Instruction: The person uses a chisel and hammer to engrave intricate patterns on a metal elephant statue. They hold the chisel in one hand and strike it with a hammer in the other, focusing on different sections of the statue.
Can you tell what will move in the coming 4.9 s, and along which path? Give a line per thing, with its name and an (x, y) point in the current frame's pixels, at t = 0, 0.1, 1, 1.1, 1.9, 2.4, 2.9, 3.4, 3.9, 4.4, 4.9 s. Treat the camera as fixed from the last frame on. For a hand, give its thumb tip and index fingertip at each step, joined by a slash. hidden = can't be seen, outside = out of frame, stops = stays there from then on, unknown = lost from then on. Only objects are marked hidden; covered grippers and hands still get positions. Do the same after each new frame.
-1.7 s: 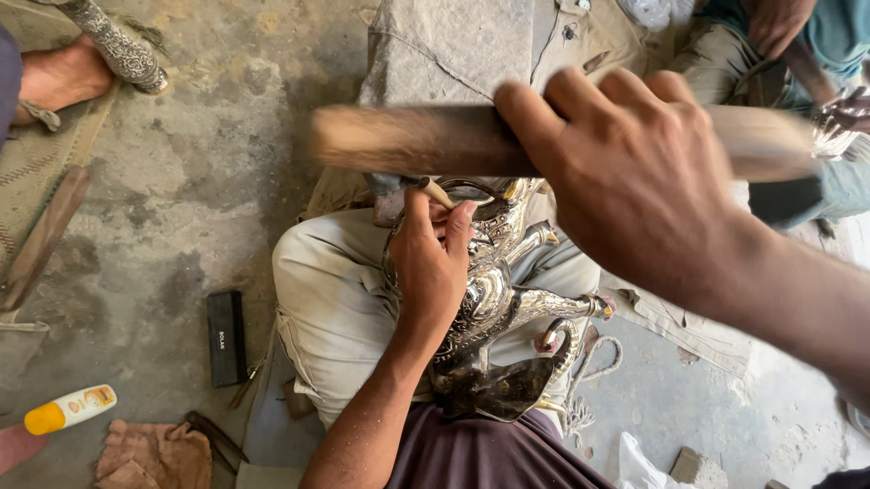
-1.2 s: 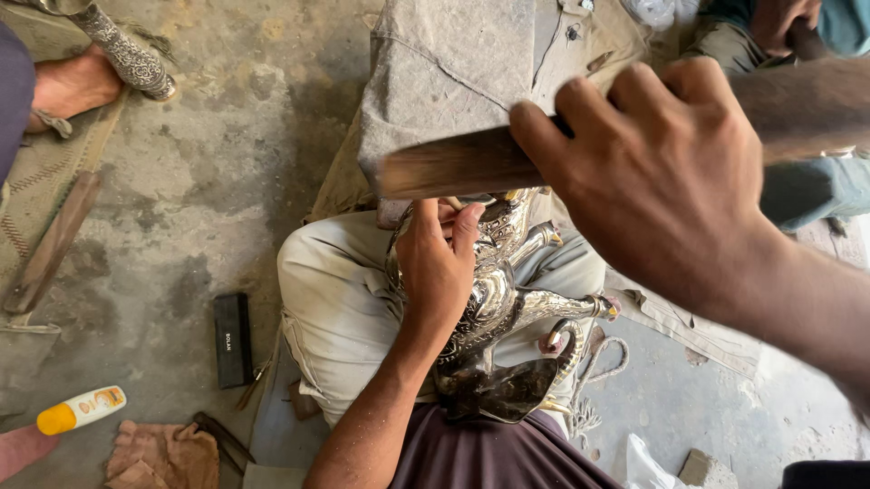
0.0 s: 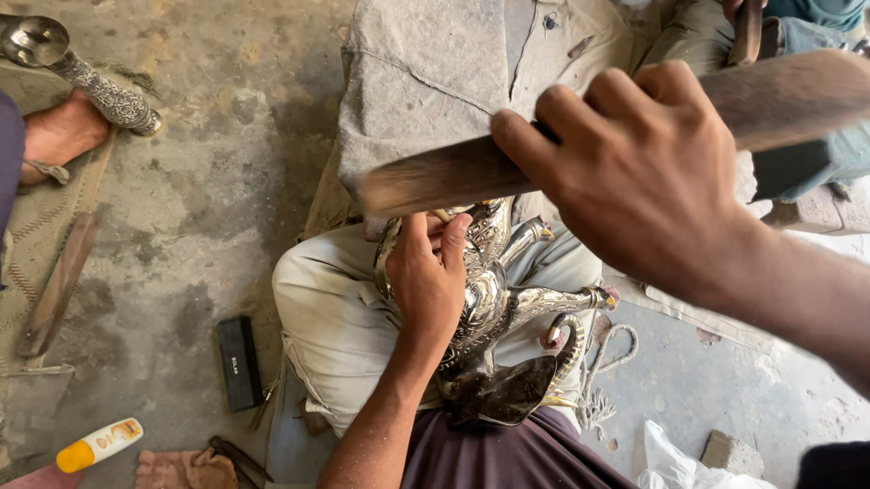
wooden mallet stick: (625, 139) (538, 151) (632, 156) (568, 161) (580, 186) (513, 177) (584, 211) (531, 209) (592, 233) (540, 234) (579, 249)
small metal chisel: (443, 216) (436, 208) (447, 216) (444, 213) (449, 218) (452, 221) (461, 240) (467, 240) hidden hidden hidden
left hand: (463, 214)/(446, 217) (463, 214)/(448, 218) (465, 217)/(454, 219) (468, 218)/(454, 218) (475, 228)/(463, 227) (478, 232)/(463, 236) (478, 237)/(463, 242) (484, 242)/(469, 237) (474, 246)/(466, 243) (470, 249)/(461, 247) (471, 256)/(464, 251)
right hand: (535, 153)/(514, 114) (553, 143)/(518, 108) (573, 150)/(545, 117) (562, 155)/(532, 122) (545, 176)/(536, 147) (552, 183)/(551, 164) (567, 201)/(570, 182) (573, 214)/(565, 190) (583, 229)/(588, 205) (575, 236)/(569, 199) (586, 236)/(587, 223)

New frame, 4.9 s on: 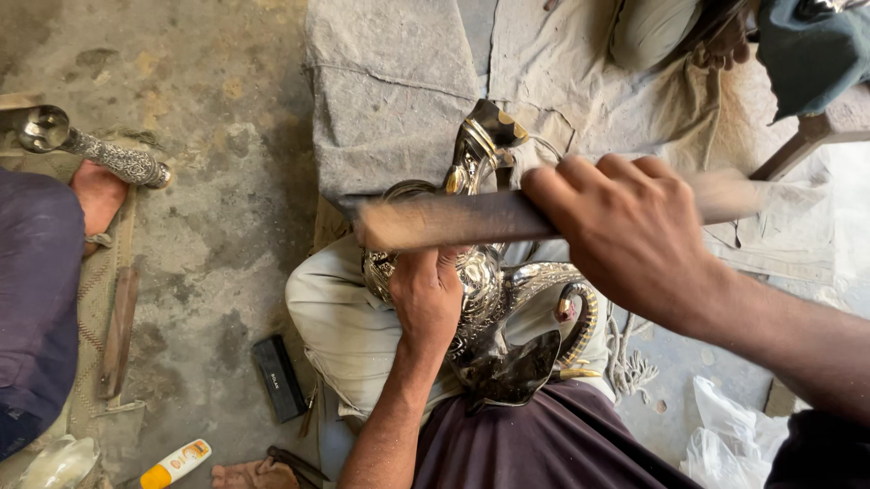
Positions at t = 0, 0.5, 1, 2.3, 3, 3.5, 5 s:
wooden mallet stick: (557, 213) (549, 216) (525, 212) (568, 198) (549, 230) (541, 234) (650, 207)
small metal chisel: hidden hidden hidden (453, 246) hidden hidden (475, 177)
engraved metal elephant statue: (478, 285) (481, 284) (475, 284) (471, 283) (473, 289) (473, 293) (467, 256)
left hand: (458, 241)/(451, 238) (461, 243)/(452, 241) (439, 251)/(446, 257) (445, 256)/(451, 257) (441, 258)/(448, 248) (446, 259)/(451, 258) (474, 206)/(479, 158)
right hand: (562, 198)/(560, 185) (561, 203)/(553, 186) (551, 222)/(547, 183) (571, 226)/(573, 171) (565, 214)/(551, 196) (564, 240)/(552, 202) (621, 249)/(653, 209)

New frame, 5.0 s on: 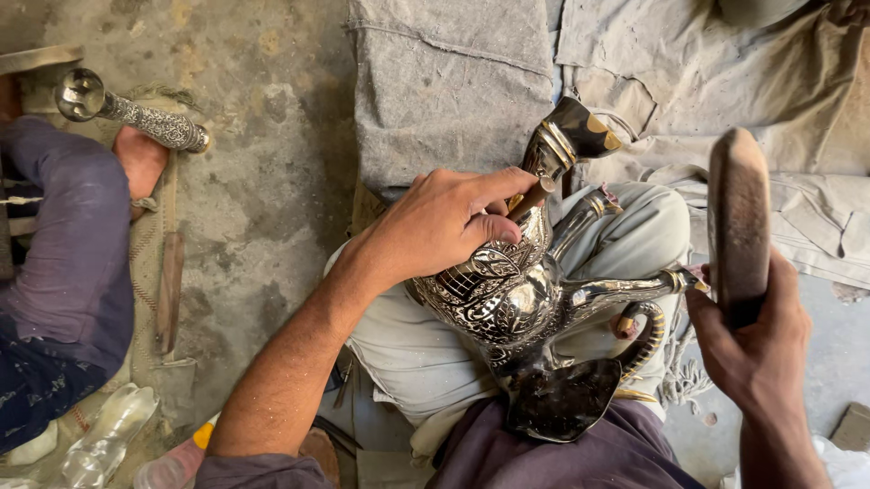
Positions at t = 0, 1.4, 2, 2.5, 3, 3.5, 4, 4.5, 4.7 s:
wooden mallet stick: (741, 244) (670, 210) (692, 191) (698, 129) (696, 73) (705, 76) (740, 76) (701, 61) (714, 70)
small metal chisel: (530, 200) (527, 198) (519, 182) (503, 170) (503, 160) (501, 161) (492, 165) (482, 164) (482, 167)
left hand: (525, 235)/(538, 176) (522, 227)/(526, 191) (519, 215)/(509, 185) (515, 205)/(497, 171) (517, 195)/(497, 164) (515, 191)/(497, 170) (514, 192)/(494, 172) (505, 189)/(485, 178) (510, 190)/(480, 178)
right hand: (694, 289)/(745, 247) (687, 261)/(704, 192) (716, 222)/(700, 161) (720, 170)/(704, 102) (731, 128)/(709, 53) (747, 101)/(709, 60) (748, 91)/(684, 42) (721, 75)/(644, 19) (710, 78)/(642, 39)

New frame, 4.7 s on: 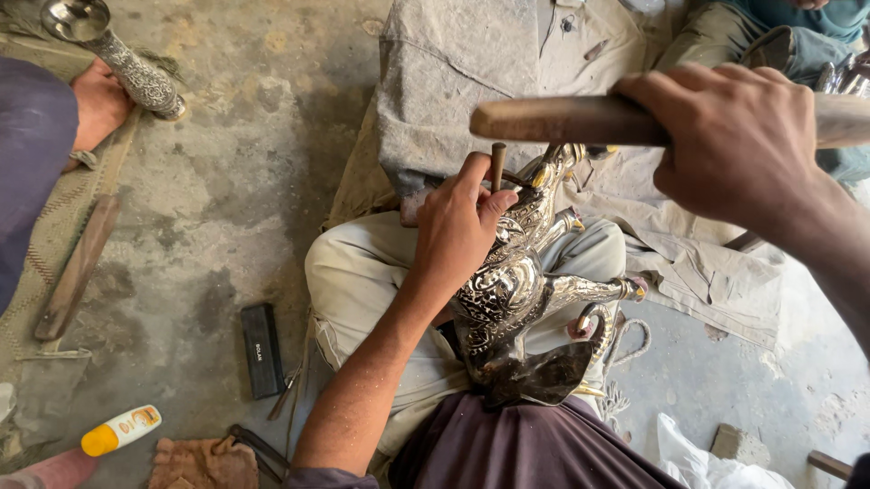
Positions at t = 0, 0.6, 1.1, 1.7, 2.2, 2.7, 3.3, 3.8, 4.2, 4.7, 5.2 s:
wooden mallet stick: (677, 121) (674, 137) (659, 138) (625, 166) (598, 159) (541, 162) (591, 173) (538, 175) (536, 190) (588, 193) (525, 210)
small metal chisel: (496, 168) (492, 173) (482, 184) (471, 199) (465, 198) (462, 203) (463, 215) (454, 220) hidden hidden hidden
left hand: (518, 190)/(491, 178) (512, 193)/(492, 188) (504, 198)/(485, 197) (501, 204)/(477, 210) (493, 207)/(470, 212) (492, 214)/(472, 217) (487, 217)/(473, 219) (481, 224)/(466, 224) (482, 228)/(470, 220) (482, 232)/(467, 220) (482, 233)/(467, 233)
right hand: (673, 127)/(631, 92) (666, 135)/(617, 104) (640, 127)/(585, 94) (611, 150)/(585, 131) (581, 151)/(555, 115) (574, 157)/(567, 133) (576, 165)/(573, 132) (572, 162)/(561, 136) (562, 178)/(557, 154) (568, 190)/(560, 159) (553, 204)/(537, 175)

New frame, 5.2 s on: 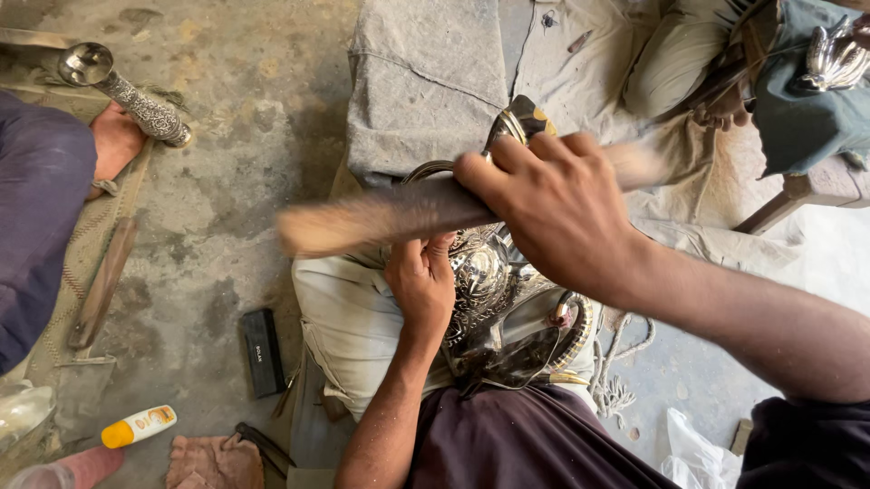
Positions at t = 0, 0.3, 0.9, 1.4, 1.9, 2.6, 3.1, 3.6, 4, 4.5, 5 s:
wooden mallet stick: (473, 200) (492, 199) (519, 196) (455, 230) (503, 213) (521, 217) (471, 242) (486, 232) (466, 255) (513, 224) (459, 253)
left hand: (451, 228)/(439, 230) (448, 231)/(437, 230) (446, 236)/(437, 234) (446, 239)/(441, 238) (443, 242)/(433, 254) (439, 248)/(440, 248) (444, 257)/(442, 249) (441, 256)/(442, 251) stops
right hand: (498, 191)/(479, 166) (492, 198)/(481, 169) (503, 190)/(493, 170) (488, 209)/(477, 191) (499, 209)/(500, 190) (485, 217)/(499, 198) (495, 228)/(492, 207) (505, 219)/(495, 201) (498, 228)/(487, 213) (488, 216)/(496, 210) (494, 233)/(484, 216)

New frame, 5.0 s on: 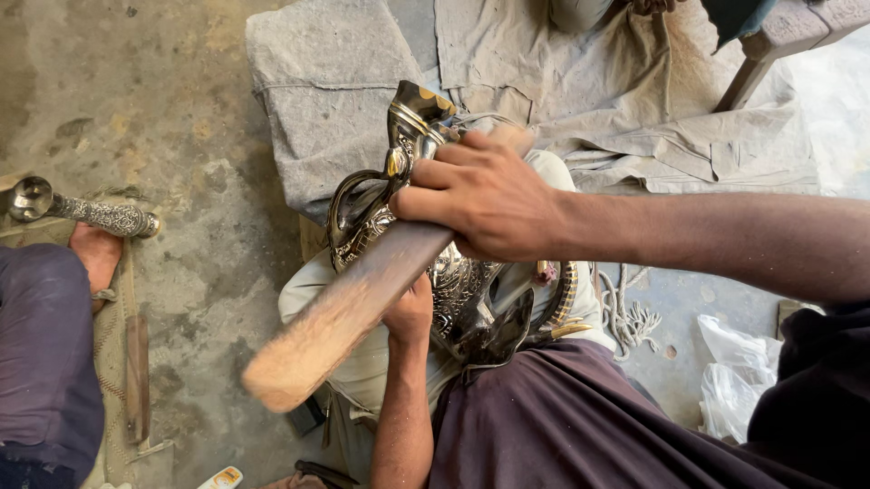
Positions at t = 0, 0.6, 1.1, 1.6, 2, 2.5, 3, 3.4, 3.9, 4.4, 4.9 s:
wooden mallet stick: (401, 258) (419, 259) (415, 263) (429, 249) (443, 225) (422, 232) (444, 218) (461, 204) (458, 200) (432, 228) (426, 238)
left hand: (414, 255)/(408, 254) (420, 262)/(407, 252) (425, 259)/(407, 241) (430, 255)/(417, 234) (387, 257)/(365, 254) (389, 263)/(388, 259) (408, 267)/(399, 264) (406, 258)/(399, 252) (406, 259)/(399, 257) (408, 260)/(404, 257) (411, 259)/(409, 258)
right hand: (431, 225)/(409, 216) (443, 229)/(423, 224) (436, 235)/(428, 222) (440, 224)/(430, 212) (447, 206)/(448, 185) (432, 210)/(427, 179) (406, 216)/(408, 205) (427, 213)/(431, 201) (429, 213)/(435, 199) (434, 216)/(431, 201) (436, 218)/(433, 202)

